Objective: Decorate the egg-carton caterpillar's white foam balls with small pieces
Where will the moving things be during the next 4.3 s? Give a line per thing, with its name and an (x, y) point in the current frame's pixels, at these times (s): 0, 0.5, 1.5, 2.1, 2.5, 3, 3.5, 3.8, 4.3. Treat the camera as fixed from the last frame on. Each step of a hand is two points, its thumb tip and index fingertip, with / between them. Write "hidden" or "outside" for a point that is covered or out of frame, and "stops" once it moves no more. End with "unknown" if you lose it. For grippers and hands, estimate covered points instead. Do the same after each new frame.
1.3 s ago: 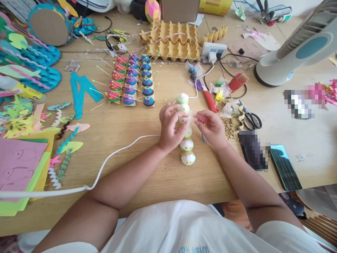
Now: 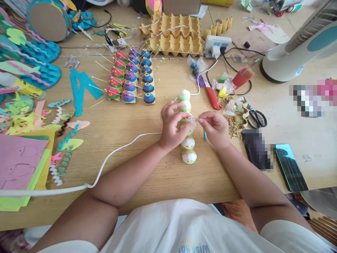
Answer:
small clear plastic bag of red clay: (194, 121) (200, 122) (197, 113) (195, 111) (195, 115) (194, 116) (196, 118) (195, 120) (199, 114)
left hand: (190, 122)/(188, 118) (197, 128)/(192, 120) (189, 118)/(186, 117) (189, 117)/(188, 116) (189, 119)/(187, 118) (189, 120)/(190, 118) (188, 119)/(189, 119) (189, 119)/(189, 119) (184, 117)/(189, 118)
right hand: (197, 119)/(198, 119) (205, 113)/(203, 121) (219, 105)/(203, 113) (205, 111)/(204, 117) (203, 116)/(207, 117) (199, 118)/(202, 118) (203, 118)/(196, 114) (200, 120)/(202, 121) (209, 111)/(208, 115)

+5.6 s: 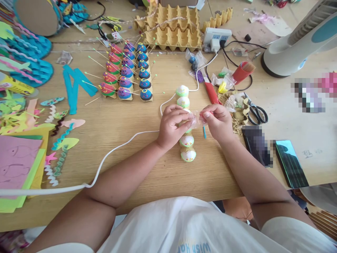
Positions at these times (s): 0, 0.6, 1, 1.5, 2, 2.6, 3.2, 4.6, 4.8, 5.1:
small clear plastic bag of red clay: (197, 118) (194, 119) (194, 121) (195, 122) (196, 122) (195, 123) (207, 110) stops
small piece of red clay: hidden hidden hidden hidden hidden hidden (182, 110) (192, 115) (190, 117) (199, 116)
left hand: (193, 119)/(193, 118) (194, 119)/(195, 117) (197, 121)/(196, 118) (194, 120)/(194, 119) (194, 122)/(194, 120) (193, 121)/(192, 122) (179, 108)/(183, 110) (176, 112)/(193, 115) (181, 116)/(194, 119) (185, 115)/(190, 114)
right hand: (203, 112)/(203, 114) (199, 116)/(200, 116) (197, 119)/(198, 118) (196, 121)/(198, 116) (196, 120)/(199, 117) (195, 121)/(200, 117) (211, 107)/(210, 106) (191, 118)/(192, 111) (191, 120)/(191, 117) (198, 119)/(197, 114)

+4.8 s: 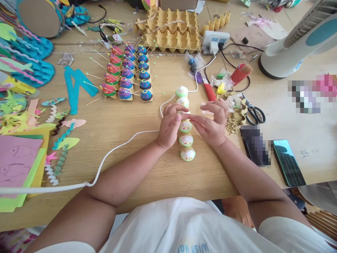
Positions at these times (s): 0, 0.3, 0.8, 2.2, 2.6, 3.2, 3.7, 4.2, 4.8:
small piece of red clay: (190, 117) (198, 116) hidden hidden hidden hidden hidden hidden hidden
left hand: (181, 116)/(193, 119) (185, 115)/(190, 114) (171, 106)/(177, 109) (176, 104)/(171, 107) (174, 104)/(172, 106) (174, 104)/(171, 105) (168, 104)/(160, 103) (174, 107)/(177, 107) (173, 108)/(172, 104)
right hand: (191, 120)/(190, 117) (197, 119)/(197, 114) (199, 116)/(198, 113) (198, 115)/(198, 113) (198, 115)/(197, 113) (197, 113)/(198, 111) (202, 111)/(202, 117) (203, 112)/(201, 119) (200, 111)/(198, 118)

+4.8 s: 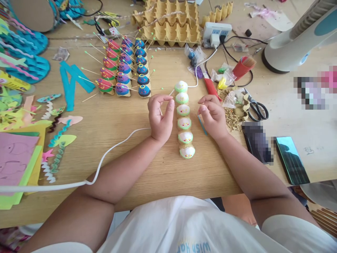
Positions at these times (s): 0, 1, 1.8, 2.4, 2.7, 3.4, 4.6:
small piece of red clay: hidden (191, 111) (193, 115) (192, 116) (191, 115) (196, 118) hidden
left hand: (171, 102)/(171, 99) (190, 114)/(188, 112) (192, 116)/(190, 114) (187, 115)/(186, 118) (187, 114)/(187, 117) (170, 104)/(181, 108) (172, 102)/(179, 105)
right hand: (200, 106)/(197, 114) (194, 118)/(191, 107) (196, 116)/(192, 118) (189, 118)/(187, 115) (188, 120)/(189, 113) (196, 112)/(195, 120) (200, 106)/(202, 113)

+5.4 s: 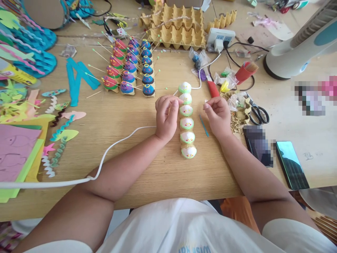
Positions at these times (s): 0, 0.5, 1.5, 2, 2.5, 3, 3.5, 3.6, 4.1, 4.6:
left hand: (176, 101)/(181, 104) (178, 102)/(181, 104) (195, 114)/(193, 111) (195, 114)/(193, 111) (194, 114)/(194, 111) (190, 108)/(190, 106) (185, 103)/(184, 102) (184, 102)/(182, 101) stops
right hand: (205, 104)/(207, 107) (202, 105)/(204, 108) (199, 110)/(197, 115) (198, 109)/(195, 115) (197, 112)/(196, 115) (221, 94)/(212, 111) (205, 103)/(207, 108) (205, 104)/(208, 108) (209, 100)/(204, 111) (215, 95)/(202, 112)

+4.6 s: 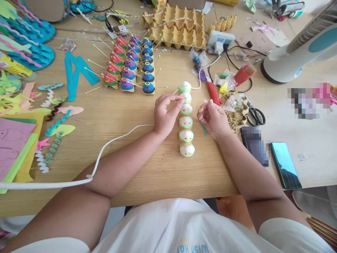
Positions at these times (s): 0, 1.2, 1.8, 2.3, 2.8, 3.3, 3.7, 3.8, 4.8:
right hand: (214, 95)/(201, 111) (200, 108)/(194, 115) (216, 98)/(208, 116) (209, 102)/(207, 112) (199, 108)/(197, 115) (195, 110)/(195, 110) (196, 109)/(194, 113) (196, 109)/(195, 113) (194, 110)/(195, 116)

